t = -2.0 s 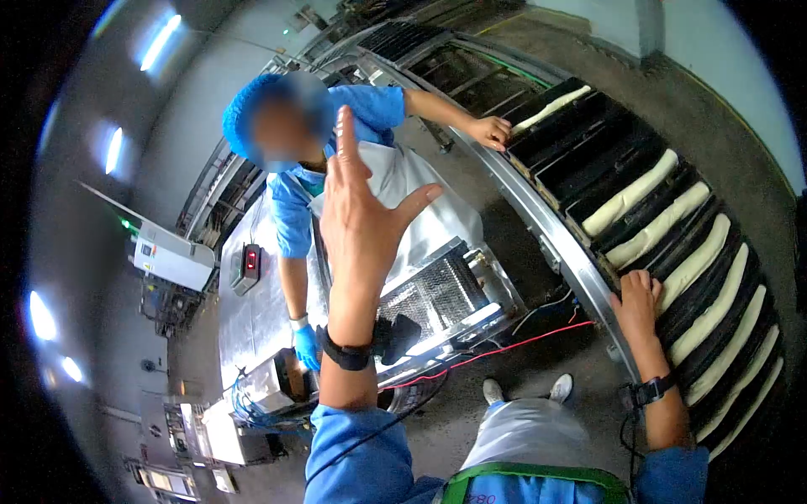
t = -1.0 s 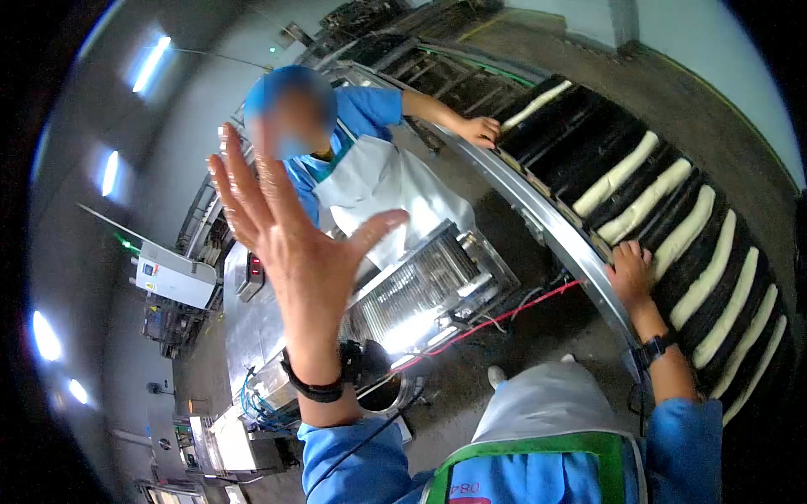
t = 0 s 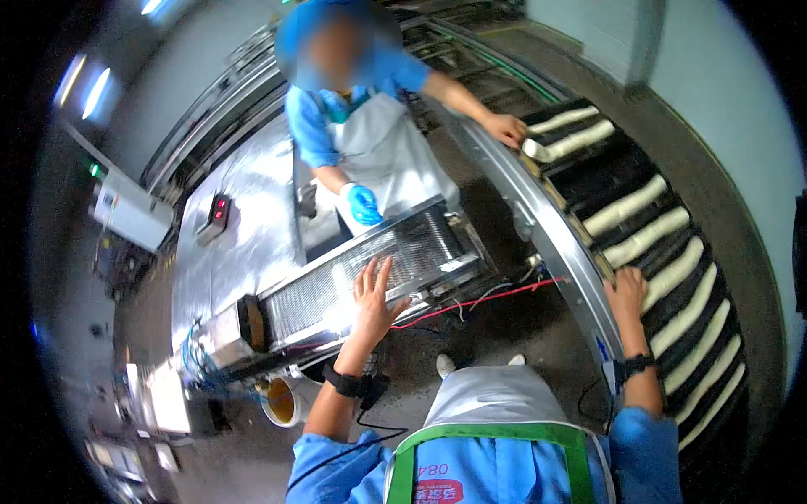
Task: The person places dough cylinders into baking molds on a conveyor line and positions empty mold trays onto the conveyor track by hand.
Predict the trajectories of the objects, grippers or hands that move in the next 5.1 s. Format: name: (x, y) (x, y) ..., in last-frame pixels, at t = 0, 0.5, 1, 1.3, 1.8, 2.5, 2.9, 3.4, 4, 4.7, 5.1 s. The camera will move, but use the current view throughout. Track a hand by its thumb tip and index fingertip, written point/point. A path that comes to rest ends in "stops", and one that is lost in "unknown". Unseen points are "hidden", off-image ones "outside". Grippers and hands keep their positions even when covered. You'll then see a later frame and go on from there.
long pale dough cylinder: hidden (224, 301) (269, 302) (281, 303) (279, 296) (579, 72) (622, 136) (613, 138) (591, 133) (575, 137) (575, 137)
left hand: (406, 301)/(389, 259) (476, 252)/(477, 188) (288, 292)/(275, 295) (280, 295)/(268, 303) (270, 305)/(272, 303) (542, 115)/(552, 101) (571, 194)/(575, 190) (575, 183)/(579, 179) (569, 171)/(566, 165) (361, 341)/(361, 324) (291, 366)/(287, 352)
right hand: (607, 282)/(619, 274) (613, 275)/(624, 278) (617, 277)/(628, 283) (618, 279)/(629, 284) (619, 281)/(629, 284) (612, 279)/(622, 276) (614, 278)/(624, 273) (612, 280)/(620, 275) (601, 262)/(606, 246) (585, 347)/(603, 322) (525, 372)/(548, 343)

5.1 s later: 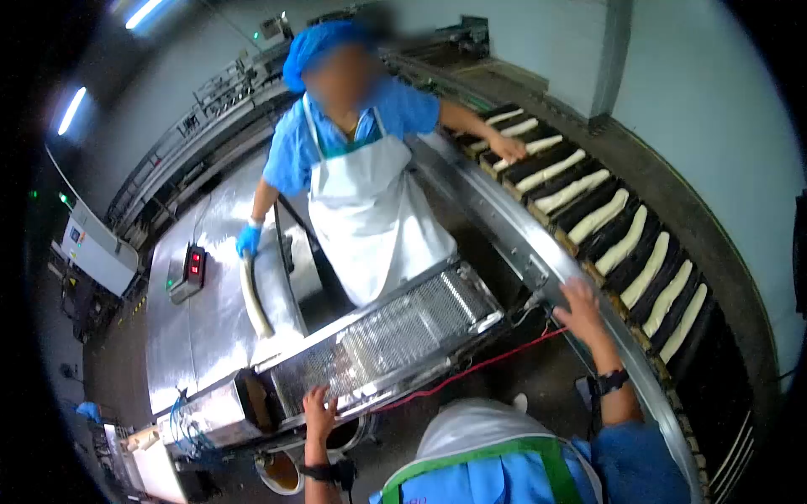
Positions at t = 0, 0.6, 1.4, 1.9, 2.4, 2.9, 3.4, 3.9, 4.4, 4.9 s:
long pale dough cylinder: hidden (268, 395) (309, 389) (501, 367) (675, 360) (661, 341) (672, 357) stops
left hand: (335, 401)/(325, 389) (294, 405)/(273, 390) (289, 393)/(279, 388) (479, 334)/(472, 310) (677, 359)/(683, 338) (624, 369)/(622, 362) (616, 398)/(636, 391) (527, 484)/(535, 472) outside/(374, 498) (376, 502)/(355, 495)
right hand: (558, 313)/(564, 286) (656, 315)/(684, 295) (623, 388)/(643, 366) (667, 402)/(678, 388) (685, 453)/(696, 441) (648, 471)/(658, 461) (650, 460)/(659, 450) (652, 454)/(661, 442) (653, 433)/(663, 424) (655, 440)/(663, 433)

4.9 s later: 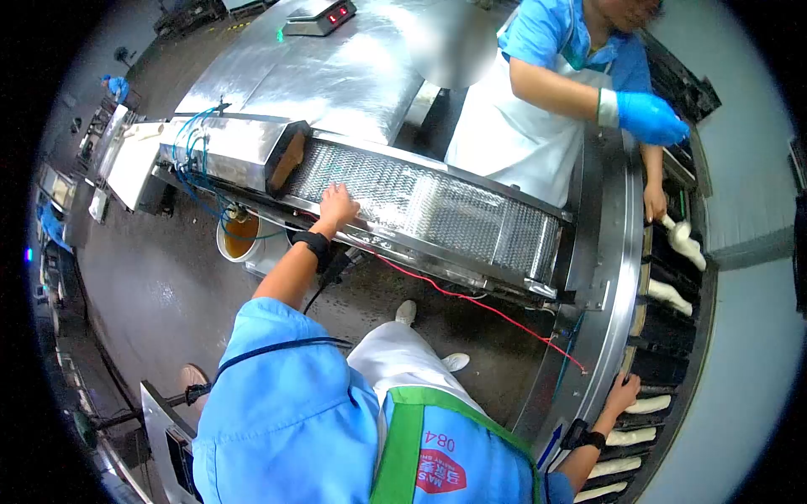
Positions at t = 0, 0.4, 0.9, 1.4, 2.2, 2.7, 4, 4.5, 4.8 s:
long pale dough cylinder: hidden (312, 157) (326, 170) (587, 205) (665, 396) (669, 377) (675, 323) stops
left hand: (355, 206)/(341, 187) (326, 160)/(316, 171) (321, 158)/(316, 164) (523, 261)/(516, 180) (624, 383)/(627, 379) (632, 371)/(636, 365) (477, 312)/(489, 299) (405, 264)/(417, 245) (354, 236)/(344, 208)
right hand: (622, 373)/(630, 376) (616, 391)/(623, 397) (613, 398)/(622, 403) (613, 398)/(621, 399) (611, 400)/(626, 392) (615, 388)/(627, 382) (602, 366)/(619, 358) (560, 384)/(577, 377) (530, 367)/(546, 355)

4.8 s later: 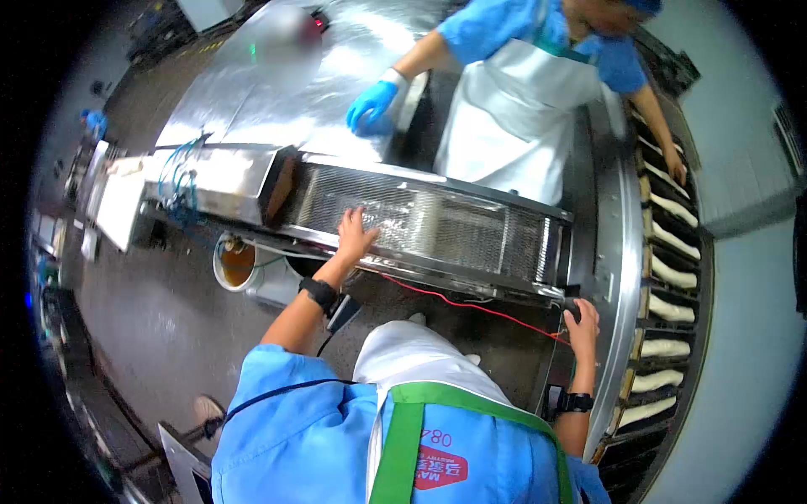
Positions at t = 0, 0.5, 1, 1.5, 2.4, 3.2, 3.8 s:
long pale dough cylinder: hidden hidden hidden hidden hidden (287, 207) (281, 236)
left hand: (375, 232)/(360, 207) (345, 221)/(326, 212) (380, 258)/(358, 225) (538, 296)/(544, 239) (541, 337)/(559, 280) (313, 226)/(294, 225) (289, 235)/(282, 216)
right hand: (566, 314)/(577, 301) (557, 313)/(568, 296) (524, 313)/(542, 278) (570, 322)/(615, 292) (568, 354)/(619, 326) (572, 381)/(605, 357) (597, 440)/(627, 424)

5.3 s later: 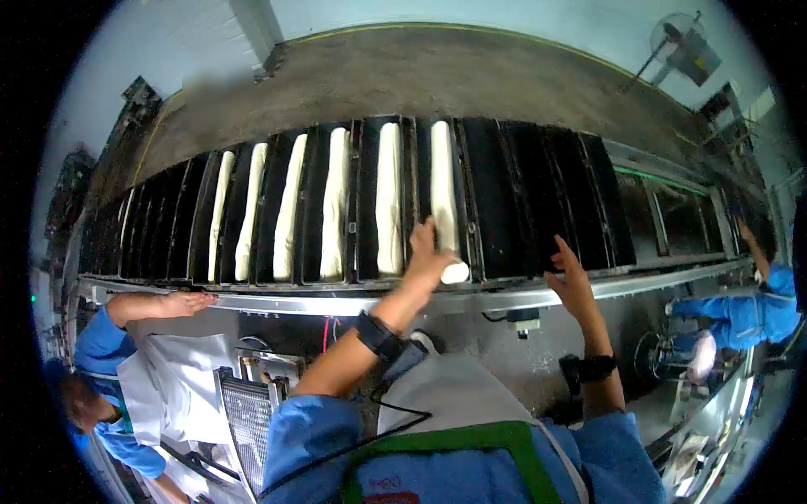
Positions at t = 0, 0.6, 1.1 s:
long pale dough cylinder: (444, 202) (386, 184) (295, 241)
left hand: (447, 250)/(435, 221) (413, 241)/(415, 221) (316, 345)/(312, 328)
right hand: (548, 275)/(559, 236) (502, 295)/(498, 272) (463, 272)/(476, 248)

